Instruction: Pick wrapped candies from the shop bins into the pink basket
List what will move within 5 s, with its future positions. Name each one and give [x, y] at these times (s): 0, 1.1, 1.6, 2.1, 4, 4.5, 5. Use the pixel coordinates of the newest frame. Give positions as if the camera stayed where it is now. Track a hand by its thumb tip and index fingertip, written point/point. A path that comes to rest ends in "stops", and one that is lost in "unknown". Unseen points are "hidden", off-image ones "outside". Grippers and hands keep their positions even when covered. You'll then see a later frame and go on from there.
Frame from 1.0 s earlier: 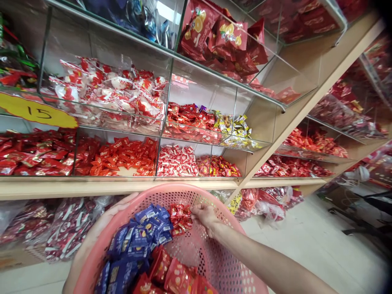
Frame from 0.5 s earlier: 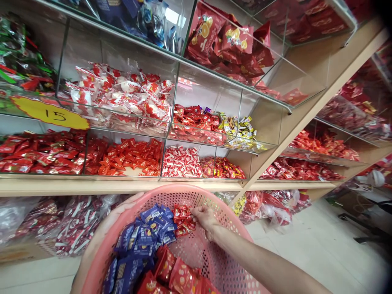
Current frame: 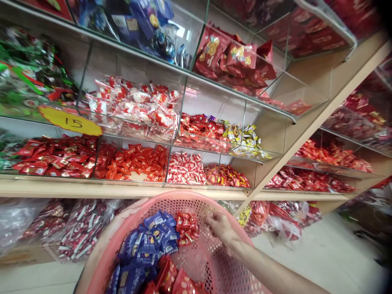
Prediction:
pink perforated plastic basket: [179, 249] [174, 244] [173, 252] [173, 239] [172, 272] [171, 275] [172, 251]
left hand: [139, 210]/[147, 199] [138, 218]/[141, 207] [140, 215]/[144, 206] [143, 208]/[151, 200] [145, 210]/[151, 200] [145, 210]/[151, 200] [141, 209]/[148, 200]

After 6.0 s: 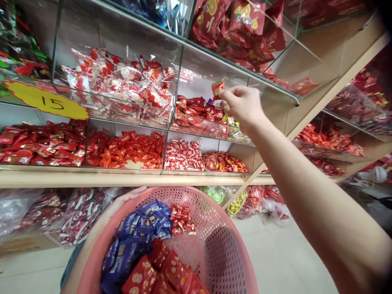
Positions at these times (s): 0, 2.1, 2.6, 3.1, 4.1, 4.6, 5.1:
pink perforated plastic basket: [170, 245] hidden hidden [176, 213] [171, 239] [166, 241] [166, 236]
small red wrapped candy: hidden hidden hidden [219, 99] [201, 181] [195, 210] [195, 220]
right hand: [218, 97]/[219, 106] [205, 120]/[207, 120] [207, 114]/[210, 114] [221, 96]/[224, 99] unknown

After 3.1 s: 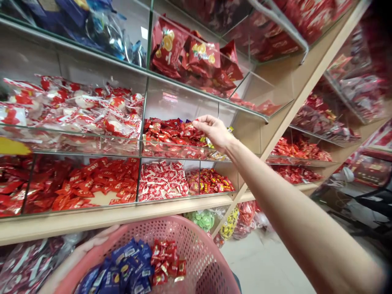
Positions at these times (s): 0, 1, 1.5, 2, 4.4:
pink perforated plastic basket: [153, 260] outside outside outside outside
small red wrapped candy: [190, 125] [182, 213] [179, 249] [181, 263] hidden

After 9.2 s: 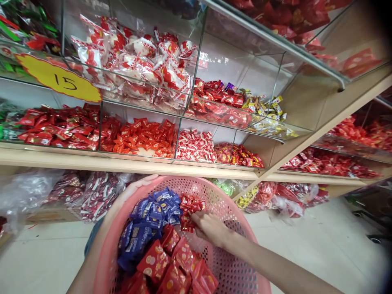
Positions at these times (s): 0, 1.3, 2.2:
pink perforated plastic basket: [182, 241] [180, 206] [179, 228]
right hand: [200, 226]/[196, 224] [228, 101]/[229, 101] unknown

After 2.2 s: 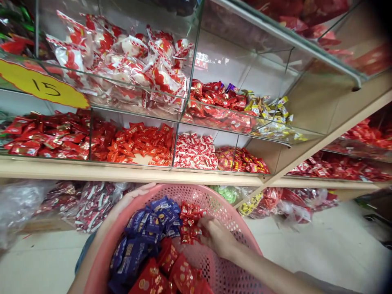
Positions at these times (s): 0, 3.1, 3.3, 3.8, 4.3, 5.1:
pink perforated plastic basket: [178, 243] [178, 217] [178, 218] [180, 240] [181, 245] [178, 225]
small red wrapped candy: hidden hidden [225, 95] [252, 88] [208, 227] hidden

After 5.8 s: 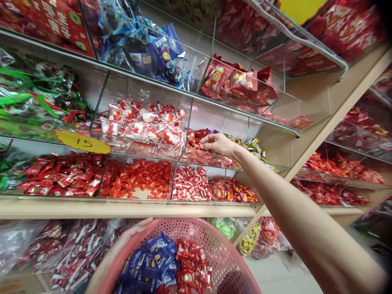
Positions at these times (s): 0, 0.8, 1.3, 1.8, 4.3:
pink perforated plastic basket: [179, 260] outside outside outside outside
small red wrapped candy: [200, 145] [210, 262] [201, 272] [200, 271] hidden
right hand: [200, 147]/[199, 144] [217, 265]/[214, 267] [212, 283]/[206, 281] [211, 286]/[203, 283] [214, 273]/[208, 267]

